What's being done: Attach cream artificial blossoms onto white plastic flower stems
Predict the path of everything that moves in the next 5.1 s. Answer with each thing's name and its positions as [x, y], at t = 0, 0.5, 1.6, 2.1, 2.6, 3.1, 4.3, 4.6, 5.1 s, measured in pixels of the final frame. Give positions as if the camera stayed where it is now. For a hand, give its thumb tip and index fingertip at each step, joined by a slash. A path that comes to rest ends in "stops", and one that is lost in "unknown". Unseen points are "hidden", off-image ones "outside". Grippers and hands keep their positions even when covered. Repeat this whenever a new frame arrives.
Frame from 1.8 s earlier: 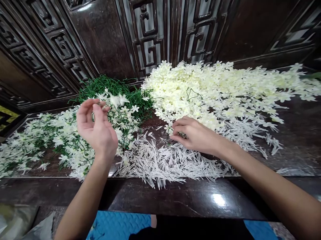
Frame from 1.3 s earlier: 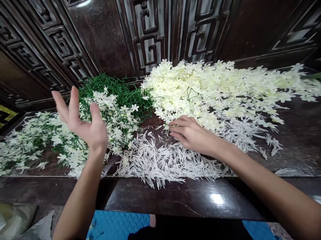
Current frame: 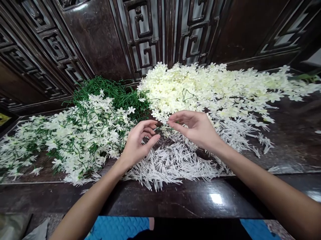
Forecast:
thin green forked stem: [160, 127] [155, 128] [161, 135] [163, 138] [162, 137] [162, 136] [150, 130] [147, 132] [147, 134]
left hand: [159, 137]/[159, 124] [160, 137]/[161, 130] [161, 135]/[158, 132] [162, 142]/[165, 137] [158, 140]/[164, 143] [161, 140]/[164, 148] [155, 132]/[154, 130] [157, 134]/[155, 132] [158, 135]/[157, 133]
right hand: [169, 126]/[167, 122] [166, 132]/[166, 121] [164, 142]/[160, 145] [165, 141]/[165, 144] [167, 141]/[164, 144] [169, 134]/[166, 139] [167, 139]/[166, 141] [166, 138]/[165, 140] [164, 140]/[164, 142]

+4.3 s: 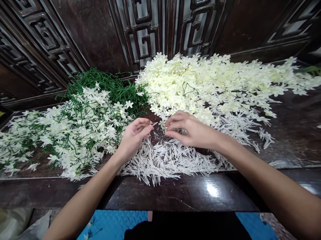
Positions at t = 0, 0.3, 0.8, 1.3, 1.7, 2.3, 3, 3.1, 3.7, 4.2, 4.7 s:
thin green forked stem: [147, 125] [145, 127] [145, 129] [147, 133] [145, 132] [145, 131] [149, 134] [149, 134] [148, 132] stops
cream artificial blossom: hidden hidden [163, 125] [161, 128] [157, 131] [157, 131] [161, 135] [161, 135] [160, 132] stops
white plastic stamen piece: hidden hidden hidden hidden hidden [168, 136] [164, 135] [164, 135] [162, 132] stops
left hand: [153, 127]/[152, 125] [155, 129]/[153, 127] [156, 130]/[155, 128] [161, 135]/[160, 130] [157, 133]/[158, 131] [158, 134]/[158, 130] [162, 138]/[162, 135] [162, 138]/[162, 134] [159, 135]/[160, 132] stops
right hand: [166, 134]/[165, 136] [165, 133]/[163, 135] [162, 135]/[163, 137] [166, 129]/[160, 127] [166, 142]/[168, 141] [174, 142]/[172, 145] [166, 136]/[165, 141] [166, 136]/[165, 140] [166, 133]/[161, 137] [163, 134]/[158, 138] [160, 136]/[156, 134]

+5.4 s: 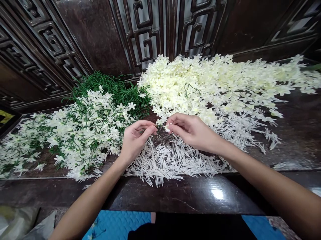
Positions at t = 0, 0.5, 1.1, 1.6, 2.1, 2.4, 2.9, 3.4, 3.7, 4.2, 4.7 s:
thin green forked stem: [156, 128] [161, 130] [161, 135] [161, 138] [160, 138] [160, 138] [160, 139] [161, 129] [149, 125] [144, 121] [145, 124]
cream artificial blossom: [168, 128] [166, 130] [165, 133] [165, 136] [164, 137] [164, 138] [163, 140] [168, 125] [158, 123] [143, 112] [146, 113]
white plastic stamen piece: [168, 128] [167, 130] [166, 133] [165, 136] [164, 137] [164, 138] [164, 140] hidden hidden hidden hidden
left hand: [155, 129]/[156, 127] [157, 131]/[159, 127] [161, 135]/[165, 135] [162, 137]/[163, 142] [161, 137]/[163, 141] [161, 138]/[165, 141] [160, 139]/[164, 141] [160, 135]/[161, 130] [150, 127]/[151, 120] [151, 126]/[151, 118] [153, 127]/[154, 122]
right hand: [167, 127]/[166, 130] [165, 129]/[165, 133] [165, 133]/[164, 135] [167, 135]/[165, 140] [166, 137]/[164, 142] [166, 137]/[164, 142] [165, 139]/[164, 144] [168, 125]/[167, 124] [172, 119]/[171, 123] [163, 136]/[161, 132] [164, 133]/[160, 130]

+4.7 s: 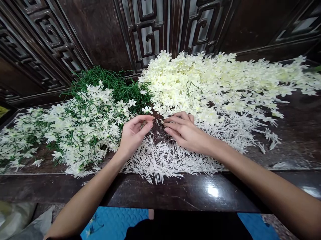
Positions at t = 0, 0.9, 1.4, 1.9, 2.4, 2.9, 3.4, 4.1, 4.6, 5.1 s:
thin green forked stem: [146, 121] [149, 125] [154, 126] [156, 127] [157, 126] [158, 127] stops
cream artificial blossom: [147, 110] [154, 117] [160, 120] [161, 121] stops
cream artificial blossom: hidden [157, 126] [160, 128] [162, 130] [162, 130] [164, 130] [162, 131] [163, 130] [163, 131] [164, 133]
white plastic stamen piece: hidden [160, 143] [165, 130] stops
left hand: [154, 125]/[155, 120] [156, 127]/[158, 125] [159, 131]/[161, 126] [162, 132]/[163, 129] [161, 132]/[164, 128] [162, 134]/[166, 129] [162, 133]/[164, 128] [162, 133]/[164, 129] [162, 134]/[165, 129] [163, 135]/[166, 132]
right hand: [165, 131]/[161, 128] [162, 146]/[161, 147] [170, 131]/[165, 135] [165, 132]/[160, 133] [168, 133]/[164, 130] [169, 133]/[166, 132] [167, 132]/[166, 131] [168, 132]/[170, 129] [168, 132]/[177, 133] [169, 133]/[180, 135]

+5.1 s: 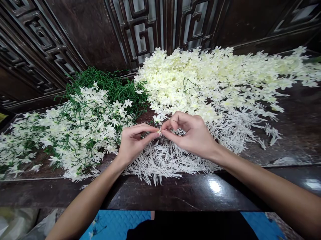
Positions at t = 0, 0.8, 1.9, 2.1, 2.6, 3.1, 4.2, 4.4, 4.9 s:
thin green forked stem: [155, 127] [154, 123] [151, 122] [154, 124] [153, 125] [150, 124] [158, 126] [154, 124] [153, 133]
cream artificial blossom: [158, 119] [156, 115] [151, 113] [155, 116] [153, 117] [156, 122] hidden hidden [157, 145]
cream artificial blossom: [160, 133] [157, 129] [159, 129] [160, 131] [161, 131] [164, 126] [163, 125] [162, 124] [167, 121]
white plastic stamen piece: [161, 132] [161, 129] [162, 128] [162, 130] [162, 131] [165, 126] [164, 124] [163, 124] [167, 120]
left hand: [160, 135]/[162, 132] [157, 131]/[159, 127] [154, 129]/[156, 124] [158, 134]/[160, 128] [158, 133]/[159, 128] [145, 122]/[151, 117] [164, 140]/[162, 123] [157, 133]/[160, 123] [154, 128]/[158, 130]
right hand: [165, 134]/[176, 134] [163, 132]/[154, 134] [164, 129]/[157, 133] [164, 130]/[157, 135] [158, 136]/[157, 135] [163, 128]/[166, 130] [161, 128]/[162, 127] [160, 128]/[162, 127] [165, 124]/[167, 125]

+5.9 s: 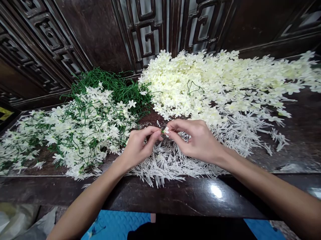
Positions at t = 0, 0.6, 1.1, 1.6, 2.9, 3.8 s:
thin green forked stem: [162, 133] [161, 135] [161, 136] [160, 138] [95, 97] hidden
cream artificial blossom: [167, 131] [166, 134] [165, 135] [164, 137] [104, 94] hidden
left hand: [160, 135]/[166, 138] [162, 133]/[165, 140] [161, 135]/[166, 139] [159, 138]/[165, 141] [97, 100]/[99, 94] [83, 114]/[75, 102]
right hand: [169, 134]/[164, 136] [170, 134]/[163, 138] [171, 134]/[162, 138] [169, 136]/[158, 136] [186, 110]/[183, 113] [180, 117]/[179, 118]

